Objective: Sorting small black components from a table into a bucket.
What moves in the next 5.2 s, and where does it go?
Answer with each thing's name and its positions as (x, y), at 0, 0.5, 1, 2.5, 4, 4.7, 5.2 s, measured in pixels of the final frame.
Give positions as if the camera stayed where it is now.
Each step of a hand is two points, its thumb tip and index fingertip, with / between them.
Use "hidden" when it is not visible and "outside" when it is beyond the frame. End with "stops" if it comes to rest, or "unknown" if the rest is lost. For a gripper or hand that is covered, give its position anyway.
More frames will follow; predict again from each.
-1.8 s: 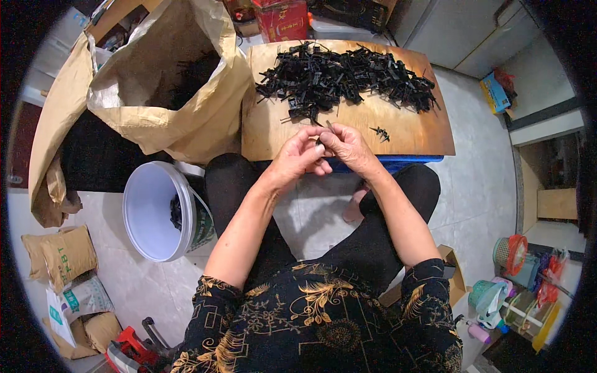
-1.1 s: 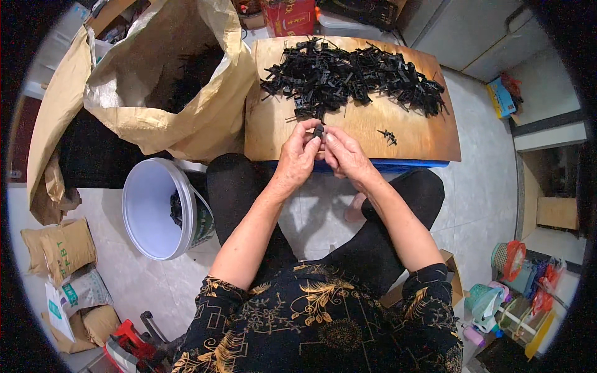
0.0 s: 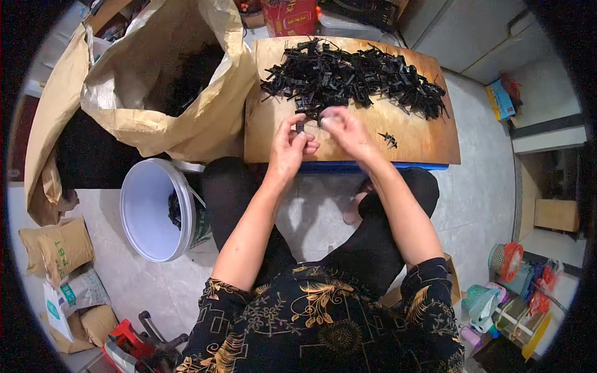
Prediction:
small metal trimming blade: (334, 111) (342, 94) (370, 89) (321, 145) (325, 139) (327, 142) (337, 140)
small black plastic component: (299, 126) (304, 147) (306, 156) (297, 159) hidden hidden (297, 166)
small black plastic component: hidden hidden (357, 104) (326, 144) (321, 137) (318, 138) (306, 132)
left hand: (305, 134)/(304, 118) (300, 126)/(302, 129) (306, 132)/(308, 136) (295, 125)/(300, 126) (323, 145)/(325, 128) (323, 148)/(317, 126) (310, 139)/(305, 122)
right hand: (320, 119)/(321, 114) (335, 98)/(343, 91) (361, 90)/(359, 92) (320, 150)/(314, 141) (328, 139)/(320, 135) (328, 143)/(321, 141) (329, 146)/(325, 146)

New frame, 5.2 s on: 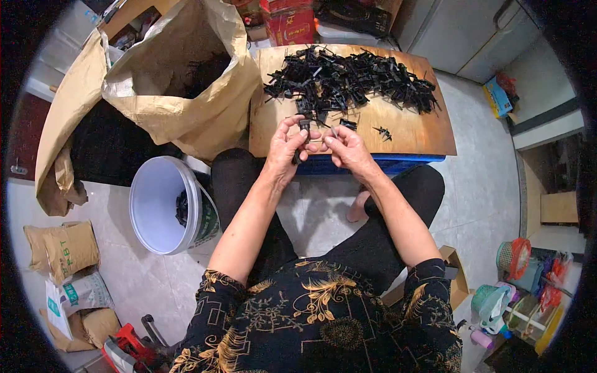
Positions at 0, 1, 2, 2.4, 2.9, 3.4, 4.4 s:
small metal trimming blade: (333, 132) (325, 136) hidden hidden (307, 130) (309, 135) hidden
small black plastic component: (297, 157) hidden hidden (209, 196) hidden hidden hidden
small black plastic component: (304, 126) (313, 136) (222, 141) (203, 165) (288, 135) (297, 145) (293, 148)
left hand: (307, 131)/(303, 118) (322, 146)/(319, 129) (236, 143)/(228, 131) (206, 168)/(205, 152) (295, 143)/(296, 128) (311, 156)/(306, 139) (302, 155)/(295, 144)
right hand: (326, 138)/(322, 139) (326, 130)/(324, 144) (340, 129)/(343, 119) (335, 125)/(338, 117) (300, 143)/(298, 141) (302, 144)/(307, 148) (302, 149)/(304, 155)

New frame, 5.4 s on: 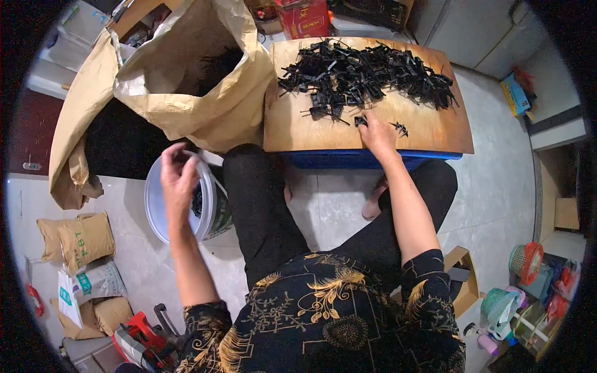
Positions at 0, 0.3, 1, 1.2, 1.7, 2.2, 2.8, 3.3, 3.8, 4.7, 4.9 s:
small metal trimming blade: hidden (362, 111) (325, 129) (320, 126) hidden hidden hidden hidden hidden hidden hidden
small black plastic component: (360, 121) (354, 110) (317, 136) (313, 138) (300, 138) (317, 134) (327, 128) (336, 124) (345, 120) (357, 124) (355, 129)
left hand: (197, 159)/(187, 146) (198, 170)/(181, 150) (331, 155)/(320, 125) (327, 154)/(314, 124) (314, 148)/(306, 128) (327, 142)/(319, 127) (346, 138)/(334, 128) (338, 131)/(331, 124) (350, 124)/(343, 110) (356, 129)/(356, 118) (354, 133)/(354, 122)
right hand: (360, 125)/(364, 112) (352, 116)/(356, 110) (321, 137)/(319, 138) (317, 134)/(316, 131) (322, 125)/(316, 133) (328, 134)/(331, 138) (329, 139)/(336, 147) (341, 127)/(343, 129) (353, 117)/(355, 121) (361, 117)/(359, 116) (365, 123)/(359, 122)

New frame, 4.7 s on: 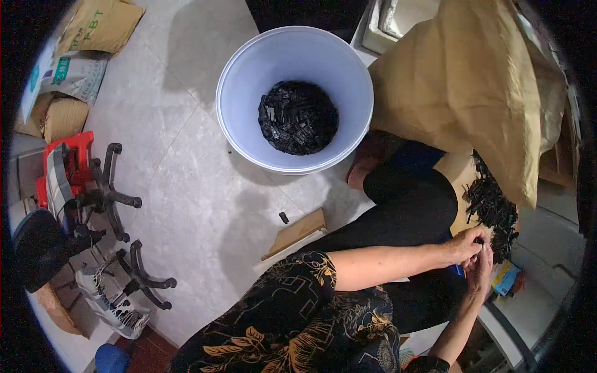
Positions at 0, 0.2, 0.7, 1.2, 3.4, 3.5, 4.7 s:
small black plastic component: (479, 242) (474, 240) (478, 250) hidden (453, 205) (453, 207) hidden
left hand: (478, 246)/(484, 242) (474, 245)/(480, 240) (476, 253)/(481, 249) (474, 246)/(481, 241) (466, 203)/(465, 200) (466, 207)/(466, 202) (476, 217)/(481, 202)
right hand: (485, 244)/(480, 233) (479, 244)/(475, 233) (482, 255)/(479, 245) (475, 243)/(474, 235) (466, 209)/(463, 208) (468, 209)/(465, 209) (476, 227)/(474, 213)

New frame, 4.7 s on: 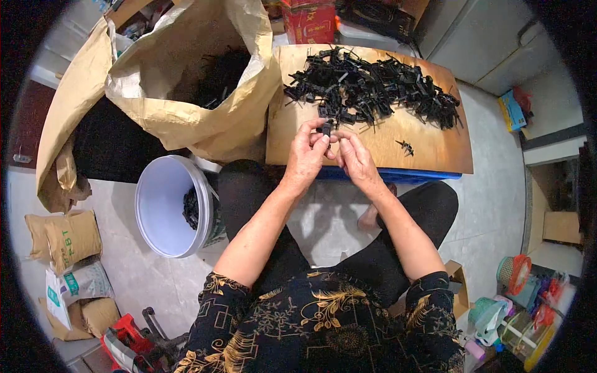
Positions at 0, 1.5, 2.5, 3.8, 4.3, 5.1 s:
small metal trimming blade: (335, 134) (343, 139) (344, 144) hidden hidden hidden
small black plastic component: (326, 130) (326, 130) (334, 145) (190, 156) hidden hidden
small black plastic component: hidden hidden hidden hidden (364, 116) (337, 139)
left hand: (328, 137)/(325, 120) (327, 135)/(324, 121) (343, 155)/(342, 138) (200, 159)/(190, 145) (264, 161)/(268, 146) (345, 157)/(339, 130)
right hand: (343, 141)/(335, 133) (342, 146)/(335, 142) (344, 142)/(343, 152) (365, 134)/(365, 124) (371, 134)/(369, 129) (342, 150)/(340, 153)

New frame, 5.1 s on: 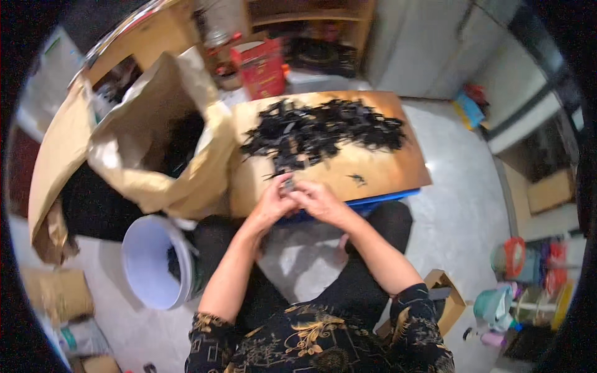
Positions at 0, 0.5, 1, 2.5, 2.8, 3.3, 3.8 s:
small metal trimming blade: hidden (305, 174) (297, 190) (309, 186) (310, 179) (300, 181) (296, 181)
small black plastic component: (289, 185) (293, 183) (290, 189) (296, 199) (297, 194) (296, 179) (292, 180)
left hand: (299, 199)/(291, 176) (302, 192)/(298, 176) (300, 195)/(294, 183) (294, 198)/(306, 183) (302, 201)/(307, 183) (296, 187)/(299, 172) (292, 186)/(295, 171)
right hand: (294, 193)/(293, 196) (300, 178)/(298, 182) (299, 190)/(297, 196) (300, 193)/(292, 186) (300, 188)/(297, 187) (302, 182)/(295, 176) (297, 180)/(291, 177)

